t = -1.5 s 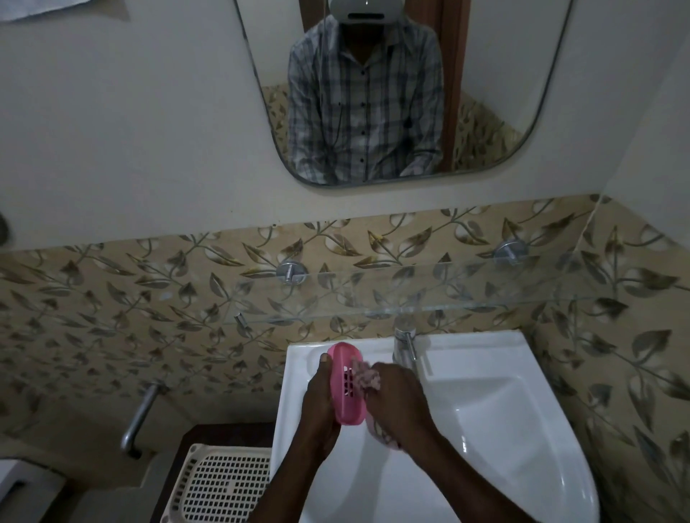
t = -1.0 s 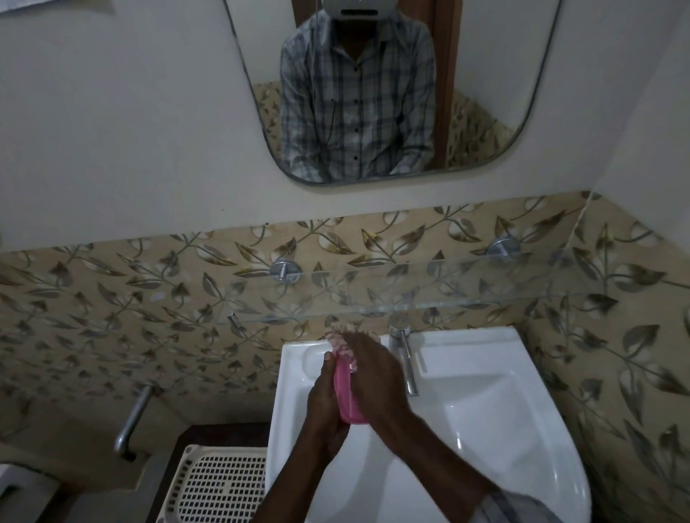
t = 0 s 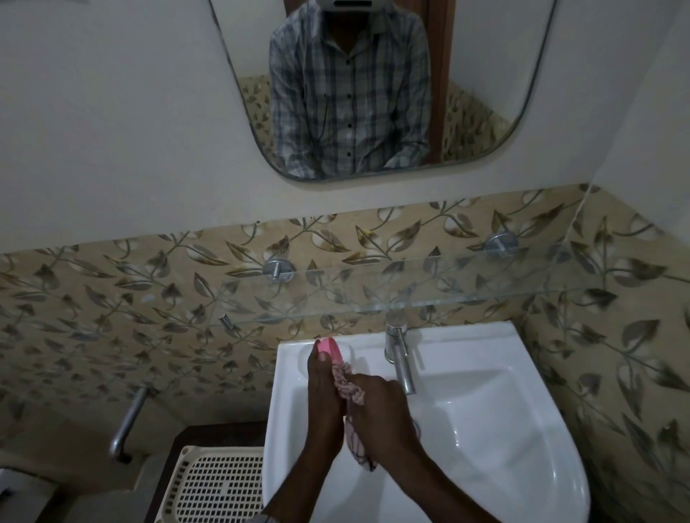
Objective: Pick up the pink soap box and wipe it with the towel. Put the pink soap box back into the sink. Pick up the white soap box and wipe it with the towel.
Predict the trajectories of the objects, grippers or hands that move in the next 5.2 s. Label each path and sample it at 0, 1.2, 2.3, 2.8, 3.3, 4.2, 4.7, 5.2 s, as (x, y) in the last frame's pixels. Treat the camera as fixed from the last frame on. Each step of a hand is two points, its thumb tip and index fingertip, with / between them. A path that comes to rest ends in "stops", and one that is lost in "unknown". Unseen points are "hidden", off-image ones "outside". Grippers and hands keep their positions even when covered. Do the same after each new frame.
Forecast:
pink slotted soap box half: (330, 352) (462, 337) (442, 351) stops
white soap box half with floral print: (305, 360) (305, 360) (305, 360) (305, 360) (347, 379) (380, 410) (367, 404) (352, 395)
small checkered towel: (351, 397) (469, 391) (478, 382) (464, 395) (462, 392) (464, 405) (389, 371) (378, 386)
left hand: (324, 352)/(328, 347) (474, 360)/(454, 323) (415, 373)/(422, 358) (322, 383)/(301, 338) (342, 405)/(333, 358) (382, 433)/(370, 377) (366, 374)/(371, 363) (331, 351)/(359, 369)
right hand: (354, 385)/(342, 388) (476, 387)/(475, 371) (481, 380)/(471, 359) (468, 392)/(462, 372) (467, 392)/(464, 370) (460, 407)/(458, 386) (379, 376)/(373, 377) (370, 396)/(360, 385)

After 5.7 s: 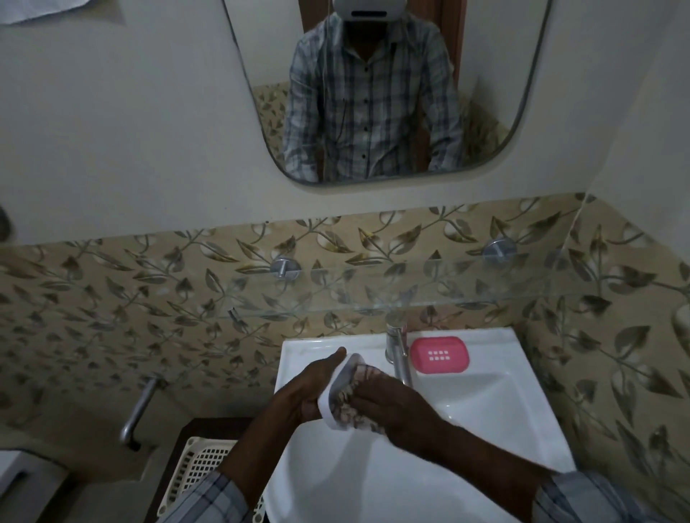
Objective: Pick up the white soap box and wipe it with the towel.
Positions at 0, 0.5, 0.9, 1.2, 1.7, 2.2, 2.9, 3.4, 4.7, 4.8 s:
white soap box half with floral print: (336, 390) (340, 373) (342, 372) (337, 378) (350, 384) (340, 382) (347, 381) (343, 385) (345, 377) (348, 376)
small checkered towel: (356, 396) (351, 391) (366, 367) (361, 377) (373, 383) (388, 359) (345, 413) (384, 361) (366, 376) (362, 360)
left hand: (341, 350)/(360, 371) (337, 337)/(354, 353) (335, 355)/(336, 335) (310, 341)/(346, 355) (342, 368)/(363, 368) (318, 354)/(350, 372) (330, 360)/(348, 368) (337, 366)/(336, 360) (339, 359)/(337, 346) (341, 360)/(337, 348)
right hand: (370, 411)/(356, 399) (356, 393)/(345, 387) (357, 356)/(349, 351) (351, 400)/(344, 380) (359, 358)/(352, 361) (384, 349)/(379, 340) (354, 417)/(348, 408) (388, 343)/(382, 330) (369, 382)/(362, 370) (369, 373)/(362, 358)

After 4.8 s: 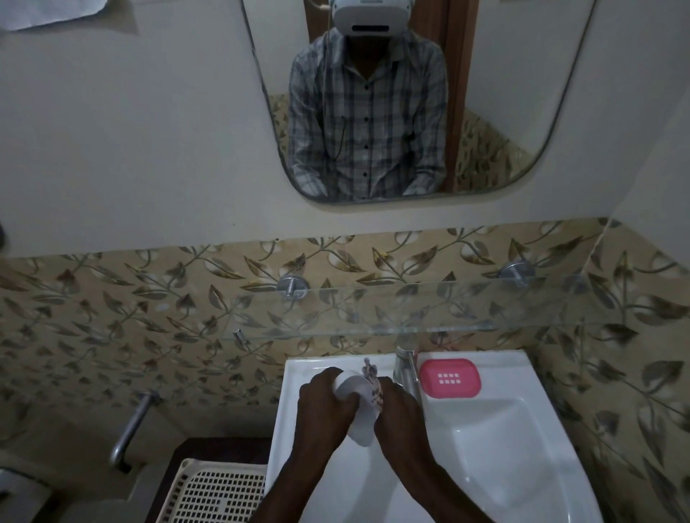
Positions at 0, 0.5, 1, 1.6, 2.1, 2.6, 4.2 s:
white soap box half with floral print: (359, 405) (353, 404) (357, 399) (344, 392) (351, 420) (349, 381) (339, 405)
small checkered towel: (373, 388) (381, 387) (372, 385) (359, 401) (345, 362) (371, 436) (344, 374)
left hand: (352, 389)/(347, 375) (338, 385)/(342, 386) (334, 369)/(345, 376) (344, 365)/(319, 369) (336, 375)/(341, 369) (360, 382)/(338, 349) (312, 387)/(335, 390)
right hand: (380, 402)/(372, 385) (381, 398)/(381, 385) (369, 391)/(371, 379) (350, 417)/(361, 385) (346, 374)/(344, 355) (369, 397)/(351, 410) (339, 402)/(341, 399)

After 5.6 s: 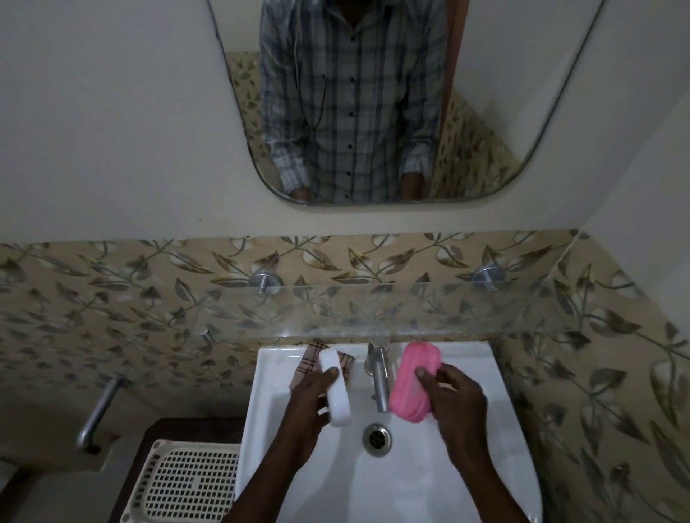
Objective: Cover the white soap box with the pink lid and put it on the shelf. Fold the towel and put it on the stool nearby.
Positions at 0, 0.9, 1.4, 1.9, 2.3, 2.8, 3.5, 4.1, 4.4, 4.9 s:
pink slotted soap box half: (414, 381) (367, 385) (377, 380) (377, 357) (377, 338) (378, 315) stops
white soap box half with floral print: (335, 386) (352, 387) (356, 407) (363, 408) (374, 293) stops
small checkered towel: (315, 364) (315, 364) (315, 364) (315, 364) (315, 364) (315, 364) (315, 364) (311, 374) (307, 405) (337, 389)
left hand: (338, 375)/(339, 370) (360, 373)/(370, 368) (344, 381)/(346, 363) (344, 409)/(341, 395) (351, 297)/(341, 293) (361, 293)/(346, 295) (290, 361)/(302, 382) (282, 399)/(309, 415) (302, 392)/(316, 390) (355, 409)/(350, 375)
right hand: (415, 373)/(420, 377) (361, 378)/(359, 360) (363, 404)/(373, 382) (384, 401)/(382, 404) (396, 286)/(401, 291) (399, 275)/(411, 291) (350, 377)/(352, 382) (328, 412)/(326, 399) (323, 432)/(315, 413) (348, 379)/(336, 388)

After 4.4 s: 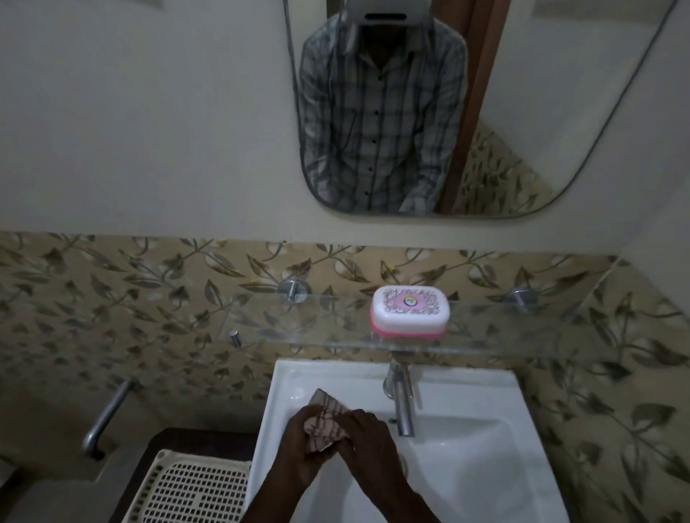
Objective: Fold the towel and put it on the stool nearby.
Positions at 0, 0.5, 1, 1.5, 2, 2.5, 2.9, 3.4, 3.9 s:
small checkered towel: (327, 421) (365, 407) (373, 421) (391, 417) (377, 414) (367, 415) (369, 421) (365, 435) (315, 437)
left hand: (322, 406)/(334, 406) (381, 425)/(378, 389) (376, 401)/(367, 379) (382, 423)/(379, 375) (362, 405)/(369, 398) (366, 393)/(376, 390) (340, 406)/(359, 409) (328, 416)/(341, 418) (267, 427)/(273, 424)
right hand: (341, 450)/(334, 429) (375, 393)/(361, 402) (380, 390)/(367, 385) (396, 387)/(376, 394) (403, 398)/(396, 377) (367, 406)/(362, 387) (398, 390)/(382, 399) (406, 390)/(397, 405) (353, 423)/(343, 418)

